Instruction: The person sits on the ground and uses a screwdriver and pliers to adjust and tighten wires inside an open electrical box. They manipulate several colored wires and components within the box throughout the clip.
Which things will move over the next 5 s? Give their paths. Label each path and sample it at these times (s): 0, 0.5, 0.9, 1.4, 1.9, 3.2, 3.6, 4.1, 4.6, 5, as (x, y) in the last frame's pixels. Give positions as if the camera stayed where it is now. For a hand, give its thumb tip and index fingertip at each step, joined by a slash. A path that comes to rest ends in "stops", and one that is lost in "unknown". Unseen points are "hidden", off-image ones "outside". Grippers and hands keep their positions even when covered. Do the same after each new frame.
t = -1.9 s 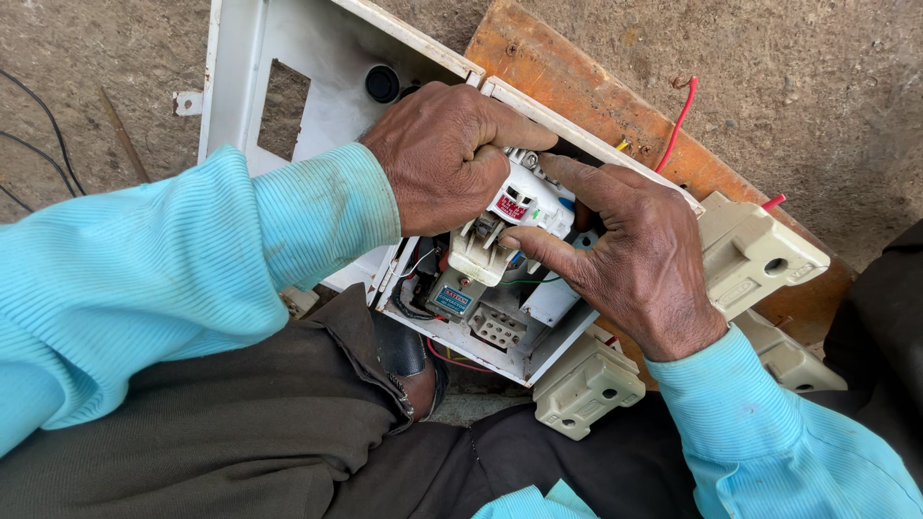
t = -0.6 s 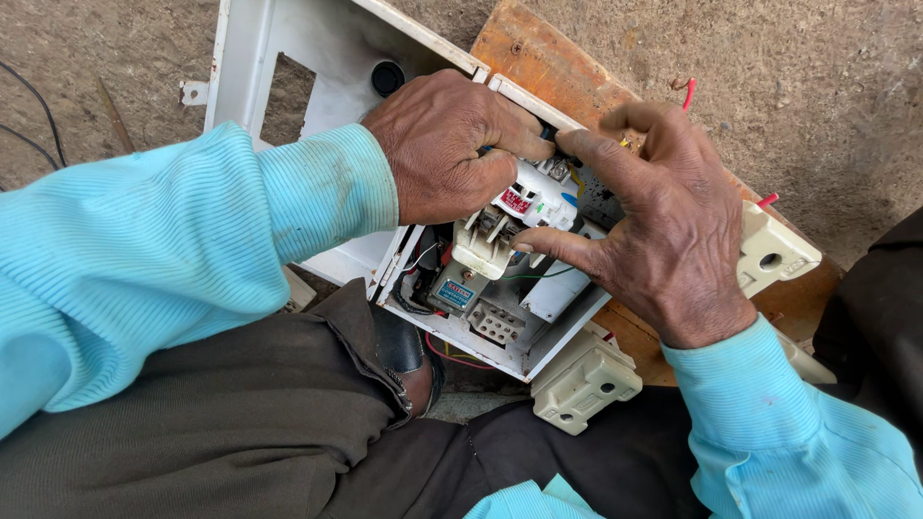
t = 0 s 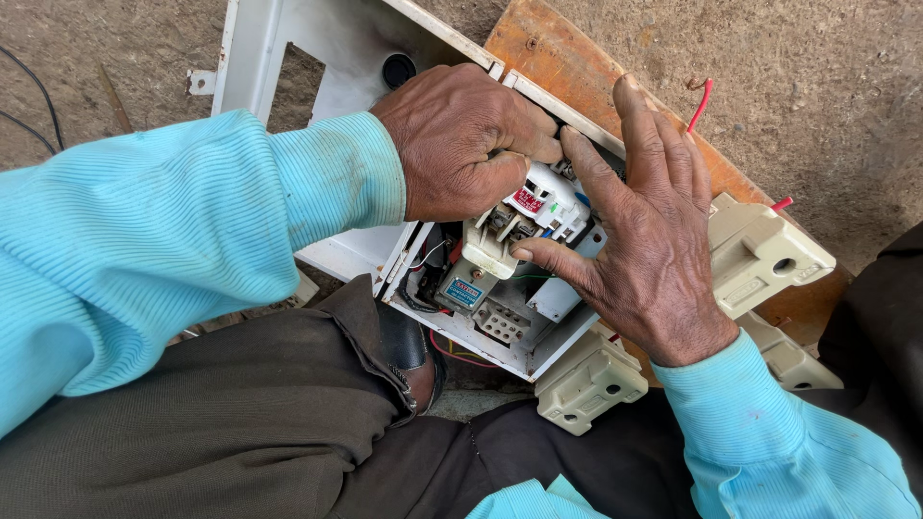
blue wire with stripped copper end: (563, 132) (564, 132) (565, 133) (565, 131) (561, 129) (533, 116) stops
left hand: (513, 163)/(537, 155) (501, 150)/(530, 130) (503, 152)/(533, 130) (512, 139)/(539, 127) (528, 129)/(542, 127) (513, 108)/(510, 89) (499, 114)/(505, 104) (515, 117)/(491, 129) (505, 132)/(497, 140) (519, 122)/(486, 127)
right hand: (511, 262)/(568, 138) (512, 265)/(564, 138) (515, 261)/(569, 145) (519, 233)/(568, 140) (550, 189)/(570, 135) (542, 126)/(545, 115) (542, 126)/(539, 108) stops

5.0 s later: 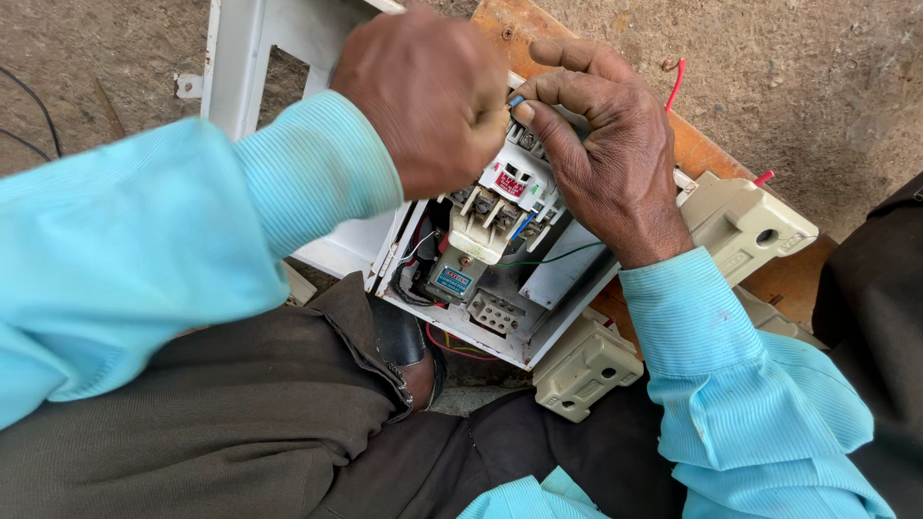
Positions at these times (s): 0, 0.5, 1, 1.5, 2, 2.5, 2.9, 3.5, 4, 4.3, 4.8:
blue wire with stripped copper end: (515, 102) (519, 102) (519, 108) (533, 115) (537, 129) hidden hidden hidden hidden hidden hidden
left hand: (501, 112)/(470, 120) (492, 115)/(481, 128) (508, 90)/(501, 91) (513, 104)/(527, 98) (513, 120)/(526, 119) (510, 115)/(520, 119) (507, 123)/(515, 120) (516, 116)/(545, 126) (499, 115)/(562, 134) (514, 118)/(524, 122) (521, 110)/(529, 95)
right hand: (526, 114)/(525, 96) (527, 114)/(524, 91) (532, 117)/(529, 91) (538, 135)/(552, 121) (552, 176)/(548, 137) (546, 181)/(542, 138) (544, 180)/(544, 136) (545, 183)/(552, 134) (547, 181)/(549, 140) stops

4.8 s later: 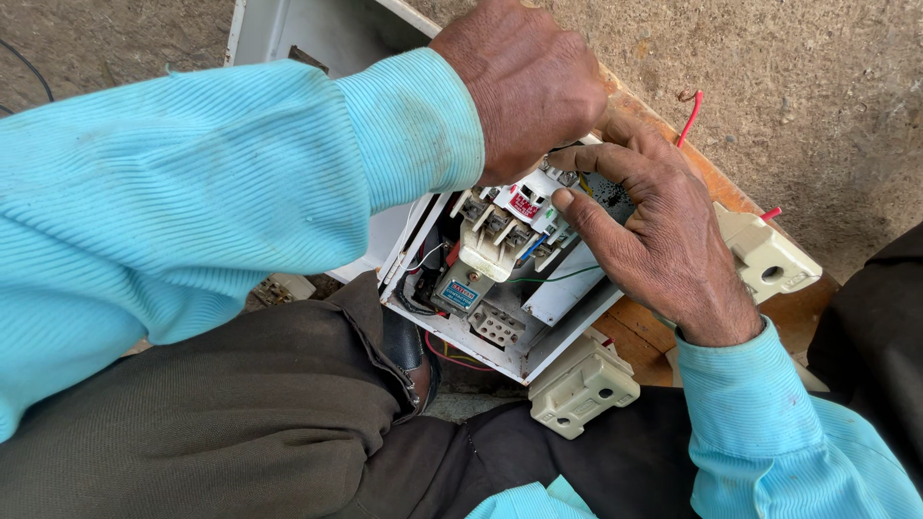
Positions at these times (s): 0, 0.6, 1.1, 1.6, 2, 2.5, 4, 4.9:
left hand: (534, 126)/(543, 112) (550, 144)/(559, 136) (552, 132)/(543, 128) (538, 137)/(525, 137) (529, 117)/(509, 129) (514, 162)/(530, 133) (521, 160)/(531, 147) (512, 165)/(529, 134)
right hand: (558, 200)/(562, 165) (555, 198)/(562, 155) (557, 200)/(565, 156) (560, 199)/(570, 162) (557, 200)/(561, 157) (558, 199)/(566, 147) (552, 209)/(568, 147) (545, 210)/(560, 142)

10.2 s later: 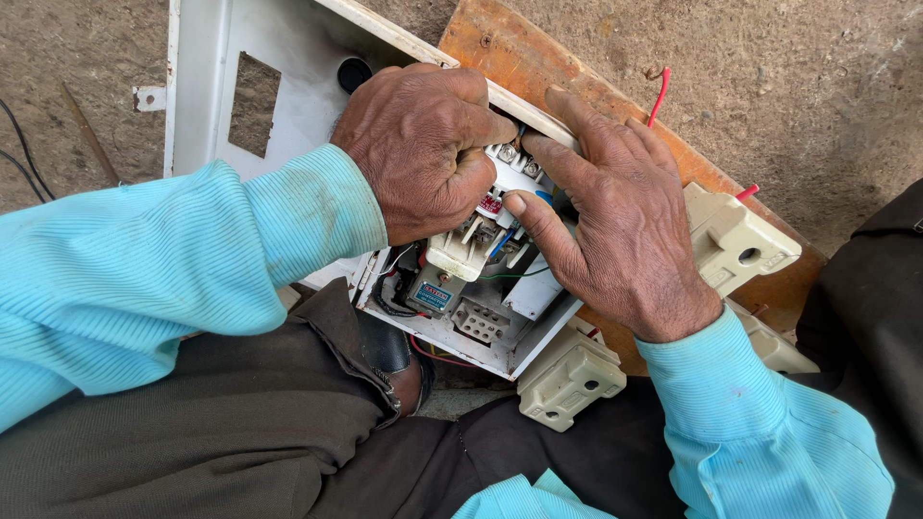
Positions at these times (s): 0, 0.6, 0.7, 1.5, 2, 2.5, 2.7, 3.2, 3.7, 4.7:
blue wire with stripped copper end: (521, 131) (512, 130) (512, 130) (513, 133) (517, 127) hidden hidden hidden hidden (507, 110)
screwdriver with brownish handle: hidden hidden hidden hidden hidden hidden hidden (282, 324) (281, 329) outside
left hand: (477, 159)/(500, 131) (475, 160)/(491, 135) (475, 158)/(491, 131) (469, 159)/(499, 131) (468, 141)/(491, 124) (149, 204)/(144, 169) (207, 288)/(204, 266) (350, 339)/(335, 336) (328, 331)/(313, 329) outside
right hand: (508, 204)/(532, 143) (504, 204)/(524, 141) (505, 205)/(524, 144) (504, 206)/(522, 148) (512, 200)/(528, 145) (556, 191)/(588, 109) (595, 167)/(629, 77) (626, 159)/(664, 48) (548, 203)/(572, 57) (493, 257)/(532, 123)

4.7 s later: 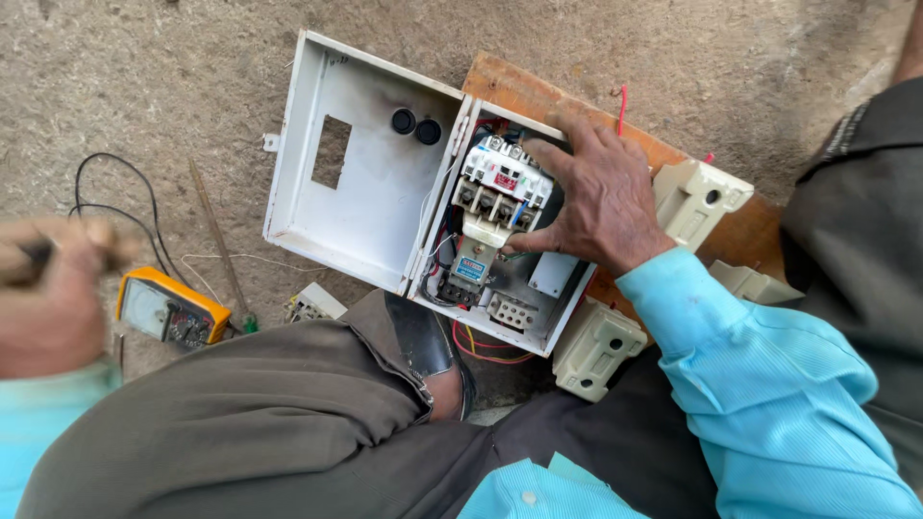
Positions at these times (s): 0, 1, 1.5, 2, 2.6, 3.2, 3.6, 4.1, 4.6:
screwdriver with brownish handle: (40, 255) (481, 132) (328, 344) (293, 276) (262, 218) (413, 118) (435, 166) (432, 125) (431, 77)
left hand: (116, 232)/(108, 235) (514, 137)/(507, 106) (369, 333)/(327, 292) (268, 249)/(252, 205) (296, 225)/(276, 201) (447, 142)/(450, 123) (458, 173)/(466, 149) (456, 145)/(461, 132) (451, 110)/(463, 95)
right hand: (516, 256)/(534, 145) (535, 239)/(544, 149) (503, 200)/(501, 104) unknown

